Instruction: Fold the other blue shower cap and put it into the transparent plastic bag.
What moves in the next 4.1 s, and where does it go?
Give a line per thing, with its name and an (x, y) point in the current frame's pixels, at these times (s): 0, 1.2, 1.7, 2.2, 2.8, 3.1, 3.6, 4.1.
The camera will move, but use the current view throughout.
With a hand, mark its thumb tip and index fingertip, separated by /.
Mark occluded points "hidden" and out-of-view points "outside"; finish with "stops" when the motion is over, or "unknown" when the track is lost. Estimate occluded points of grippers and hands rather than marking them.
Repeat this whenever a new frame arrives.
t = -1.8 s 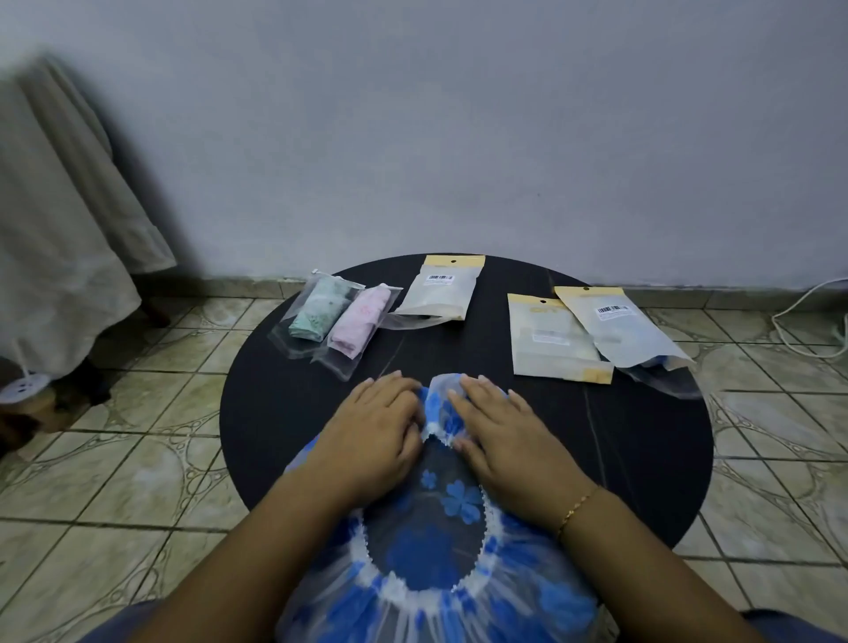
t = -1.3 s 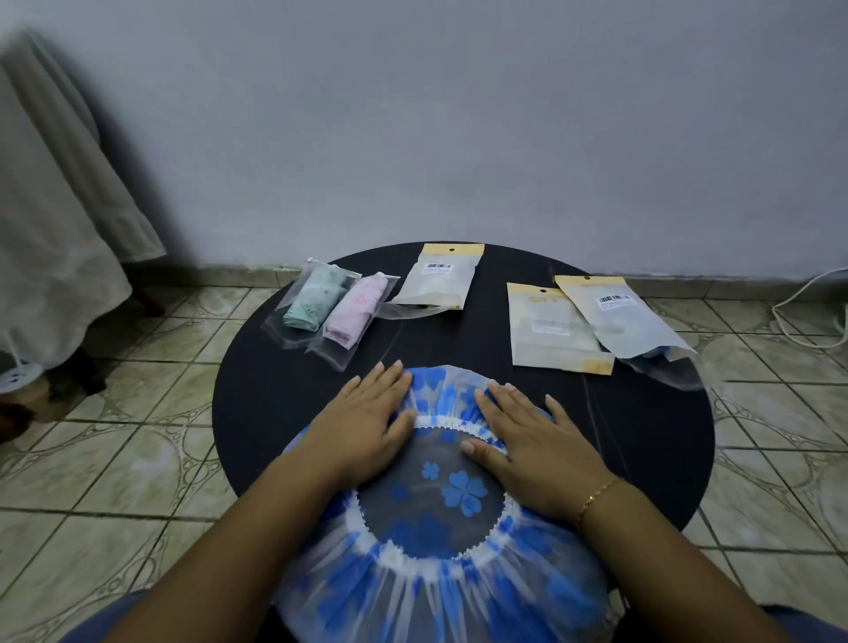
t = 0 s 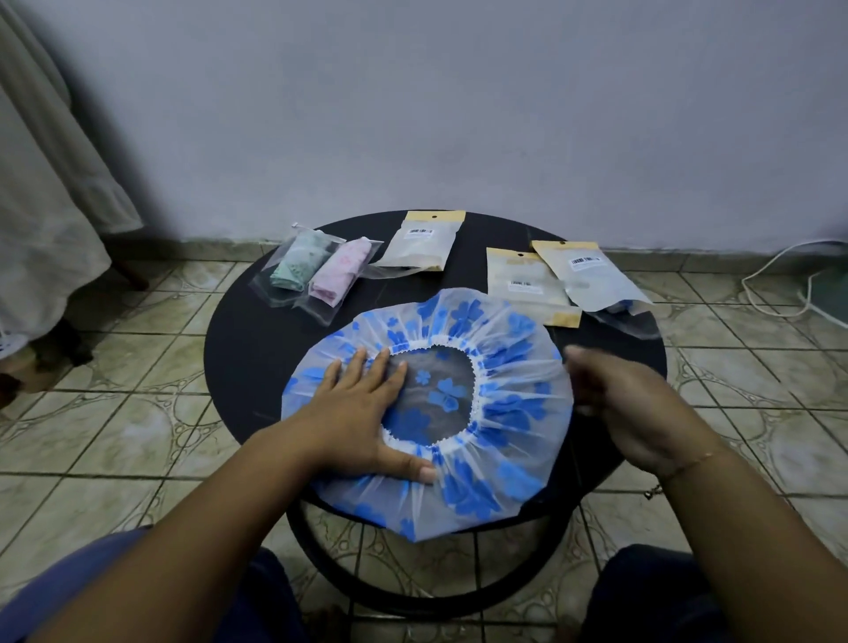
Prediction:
blue clover-patterned shower cap: (429, 404) (398, 400) (397, 405) (428, 372) (433, 364) (447, 366) (508, 399) (482, 401)
left hand: (431, 477)/(409, 355) (343, 302)/(359, 366) (353, 353)/(337, 339) (415, 365)/(409, 331) (444, 376)/(411, 330) (463, 386)/(429, 339) (465, 376)/(454, 405) (392, 310)/(365, 299)
right hand: (564, 350)/(557, 373) (391, 377)/(404, 327) (358, 407)/(381, 344) (460, 357)/(460, 329) (528, 427)/(501, 400) (576, 414)/(533, 404) (467, 384)/(465, 374) (439, 414)/(447, 363)

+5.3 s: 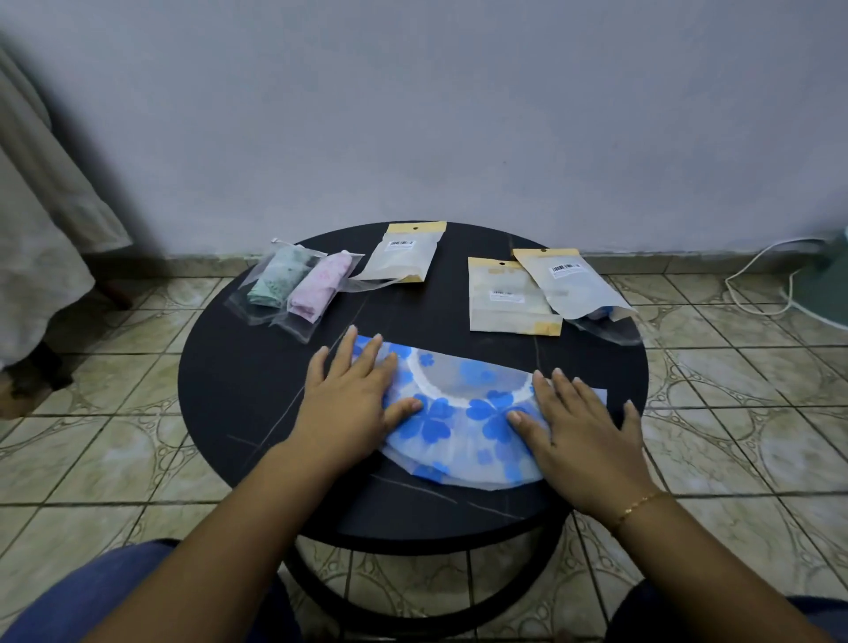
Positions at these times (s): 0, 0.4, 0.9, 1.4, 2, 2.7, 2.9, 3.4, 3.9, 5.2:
blue clover-patterned shower cap: (470, 414) (447, 392) (428, 417) (415, 411) (416, 401) (421, 399) (422, 397) (418, 391) (416, 392) (418, 400)
left hand: (418, 388)/(396, 350) (495, 502)/(490, 465) (417, 522)/(395, 470) (426, 538)/(415, 507) (423, 456)/(409, 481) (436, 446)/(394, 470) (442, 453)/(419, 449) (454, 475)/(453, 471) (437, 460)/(418, 466) (412, 437)/(378, 427)
right hand: (512, 406)/(534, 364) (506, 435)/(498, 386) (494, 545)/(455, 500) (468, 508)/(456, 507) (461, 444)/(472, 424) (481, 464)/(472, 457) (481, 466)/(472, 461) (468, 497)/(470, 469) (479, 443)/(475, 459) (474, 422)/(459, 414)

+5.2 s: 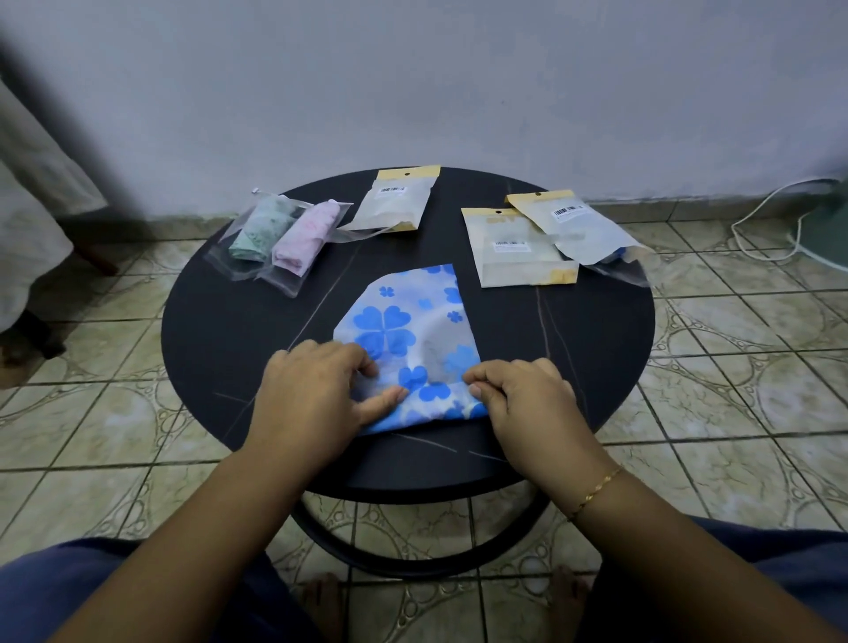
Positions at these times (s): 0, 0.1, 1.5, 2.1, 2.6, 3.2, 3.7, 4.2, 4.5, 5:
blue clover-patterned shower cap: (413, 350) (416, 350) (409, 337) (410, 336) (410, 333) (415, 336) (411, 335) (410, 341) (425, 334) (424, 329)
left hand: (408, 388)/(372, 380) (405, 390)/(391, 356) (390, 359)/(369, 385) (386, 366)/(409, 349) (384, 363)/(409, 342) (395, 375)/(377, 378) (385, 340)/(351, 364) (373, 332)/(351, 350) (409, 328)/(417, 318) (411, 336)/(422, 335)
right hand: (473, 371)/(457, 363) (472, 376)/(457, 367) (457, 339)/(454, 352) (461, 352)/(457, 340) (434, 380)/(415, 343) (456, 372)/(439, 343) (450, 340)/(468, 320) (446, 345)/(463, 332) (446, 346)/(460, 332) (430, 367)/(422, 339)

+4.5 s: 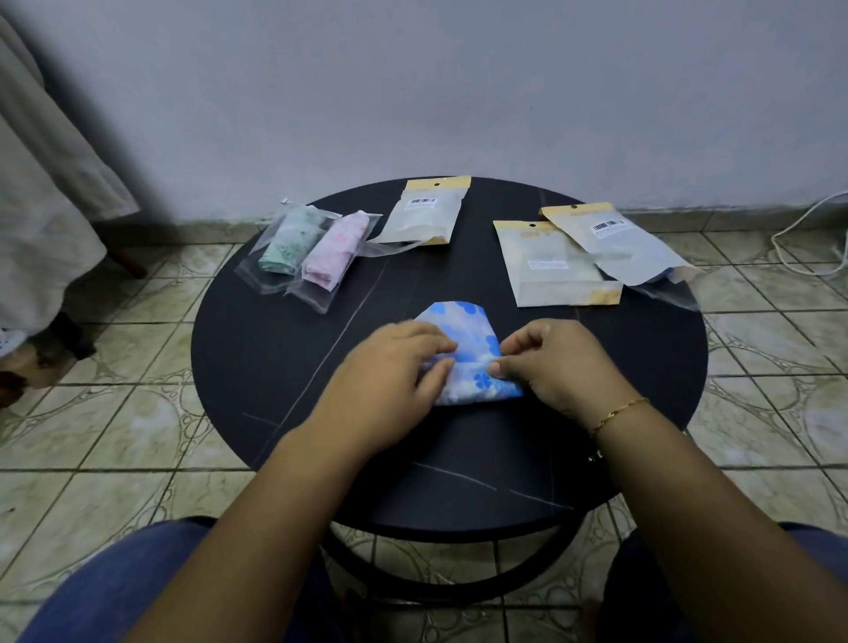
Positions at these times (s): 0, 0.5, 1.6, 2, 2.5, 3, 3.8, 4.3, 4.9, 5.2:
blue clover-patterned shower cap: (461, 358) (460, 352) (459, 347) (455, 340) (465, 345) (466, 340) (451, 339) (449, 340) (457, 339) (467, 323)
left hand: (446, 352)/(453, 341) (446, 360)/(456, 357) (456, 371)/(432, 377) (441, 360)/(423, 352) (459, 351)/(455, 331) (457, 342)/(457, 324) (454, 337)/(459, 305) (442, 352)/(431, 302) (440, 350)/(444, 373) (474, 353)/(445, 388)
right hand: (483, 371)/(498, 357) (467, 394)/(457, 363) (488, 391)/(461, 352) (484, 343)/(479, 342) (486, 330)/(486, 325) (481, 359)/(476, 337) (452, 346)/(453, 301) (462, 370)/(461, 318) (470, 368)/(464, 340) (485, 386)/(441, 364)

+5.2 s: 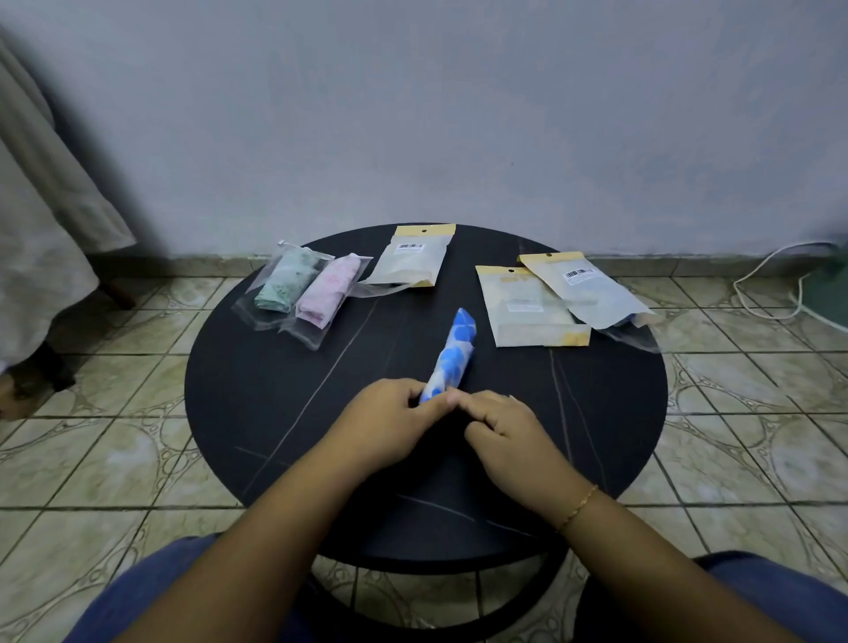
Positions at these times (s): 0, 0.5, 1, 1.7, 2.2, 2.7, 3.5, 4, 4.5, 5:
blue clover-patterned shower cap: (449, 362) (450, 398) (539, 406) (588, 416) (570, 420) (546, 421) (538, 406) (546, 403) (530, 386) (526, 382)
transparent plastic bag with yellow header and barcode: (527, 308) (527, 308) (527, 308) (506, 323) (477, 325) (498, 325) (490, 324) (499, 324) (489, 325) (489, 322)
left hand: (455, 389)/(428, 422) (448, 405)/(449, 391) (506, 358)/(488, 307) (478, 380)/(495, 370) (500, 386)/(493, 384) (492, 395)/(492, 363) (498, 394)/(505, 358) (509, 398)/(519, 353) (506, 407)/(501, 355) (508, 407)/(506, 359)
right hand: (465, 420)/(425, 400) (468, 396)/(439, 370) (517, 394)/(531, 398) (548, 380)/(566, 403) (532, 383)/(562, 401) (516, 380)/(547, 404) (517, 370)/(500, 372) (521, 378)/(505, 372) (523, 403)/(505, 368) (517, 388)/(525, 354)

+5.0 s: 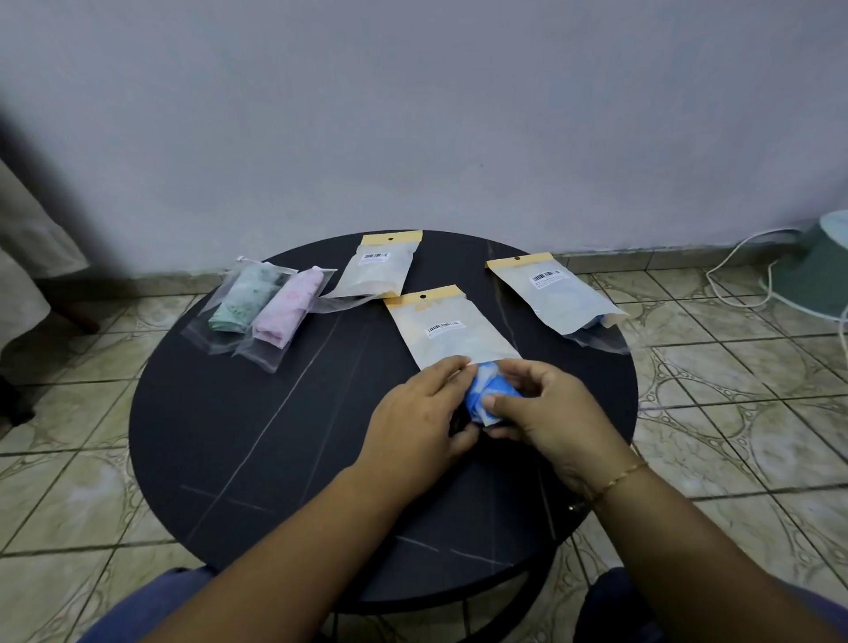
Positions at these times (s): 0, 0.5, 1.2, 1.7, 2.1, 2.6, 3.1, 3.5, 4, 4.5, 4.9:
transparent plastic bag with yellow header and barcode: (450, 334) (460, 337) (457, 355) (464, 380) (460, 375) (452, 367) (451, 365) (451, 365) (451, 363) stops
left hand: (473, 423)/(470, 371) (484, 430)/(478, 375) (479, 451)/(479, 414) (381, 422)/(411, 370) (431, 427)/(438, 403) (428, 413)/(432, 392) (410, 389)/(417, 390) (404, 375)/(409, 392) (410, 373)/(389, 354) (461, 418)/(474, 361) (463, 410)/(464, 357)
right hand: (480, 403)/(490, 365) (510, 391)/(513, 332) (483, 392)/(497, 334) (544, 431)/(524, 373) (510, 436)/(501, 412) (494, 418)/(485, 409) (494, 391)/(494, 413) (488, 390)/(496, 386) (491, 386)/(478, 367) (497, 387)/(486, 366) (456, 399)/(465, 357)

